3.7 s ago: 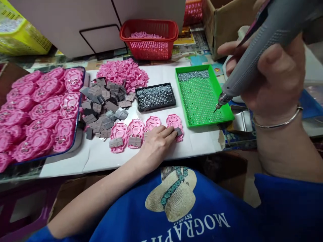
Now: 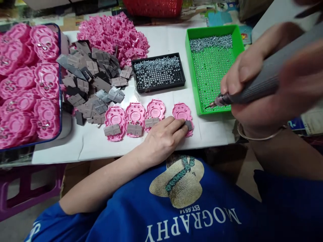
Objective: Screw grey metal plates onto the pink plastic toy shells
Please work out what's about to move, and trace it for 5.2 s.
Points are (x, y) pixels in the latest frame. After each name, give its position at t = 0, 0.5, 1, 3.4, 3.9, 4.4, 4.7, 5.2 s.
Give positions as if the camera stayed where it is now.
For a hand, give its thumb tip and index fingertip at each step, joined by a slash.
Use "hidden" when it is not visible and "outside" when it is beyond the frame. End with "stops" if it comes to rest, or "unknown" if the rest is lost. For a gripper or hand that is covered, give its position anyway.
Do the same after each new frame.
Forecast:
grey electric screwdriver: hidden (256, 92) (251, 93) hidden hidden hidden hidden (307, 54)
left hand: (184, 133)/(186, 129) (185, 132)/(185, 130) (185, 132)/(185, 130) (179, 129)/(186, 111) (179, 129)/(188, 111) (179, 129)/(187, 112) (184, 130)/(188, 126) (184, 132)/(187, 128)

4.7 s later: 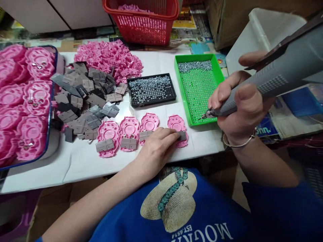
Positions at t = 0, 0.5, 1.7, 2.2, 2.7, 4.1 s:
grey electric screwdriver: (267, 82) (256, 86) hidden hidden (219, 125) hidden
left hand: (177, 141)/(181, 137) (178, 143)/(180, 140) (179, 143)/(178, 143) (178, 143)/(178, 144) (178, 143)/(178, 145) (184, 163)/(187, 163)
right hand: (238, 87)/(246, 62) (233, 89)/(239, 69) unknown

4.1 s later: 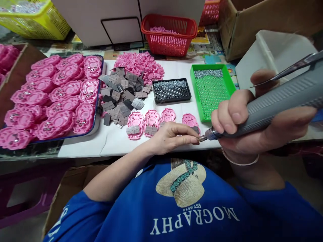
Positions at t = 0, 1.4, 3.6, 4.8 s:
grey electric screwdriver: (275, 104) (270, 106) (236, 102) outside
left hand: (199, 142)/(201, 143) (194, 135)/(194, 136) (197, 152)/(194, 155) (249, 126)/(245, 124)

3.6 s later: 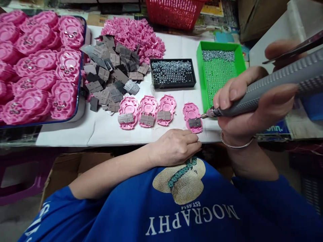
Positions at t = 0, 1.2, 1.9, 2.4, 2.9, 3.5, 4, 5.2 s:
left hand: (198, 147)/(194, 149) (274, 122)/(266, 119) (318, 54)/(297, 67) (283, 83)/(289, 81) (251, 125)/(248, 120) (240, 118)/(238, 119) (255, 103)/(256, 103) (239, 125)/(230, 126)

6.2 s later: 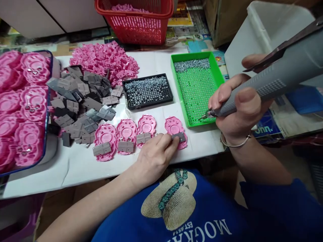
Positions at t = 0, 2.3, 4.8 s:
grey electric screwdriver: (265, 84) (297, 87) (219, 124)
left hand: (174, 146)/(177, 139) (171, 155)/(178, 146) (173, 155)/(176, 148)
right hand: (239, 89)/(245, 63) (278, 83)/(288, 48) unknown

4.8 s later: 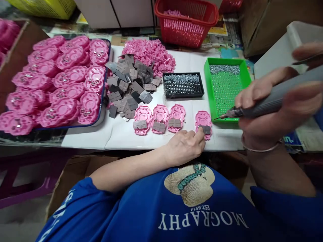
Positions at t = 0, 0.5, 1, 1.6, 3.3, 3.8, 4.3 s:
grey electric screwdriver: (280, 96) hidden hidden outside hidden hidden (233, 94)
pink toy shell with grey plate: (176, 118) (176, 118) (182, 122) stops
left hand: (199, 141)/(198, 137) (179, 134)/(184, 128) (178, 129)/(179, 127) (182, 130)/(185, 126) (178, 129)/(182, 126) (178, 130)/(181, 126) (179, 131)/(178, 131)

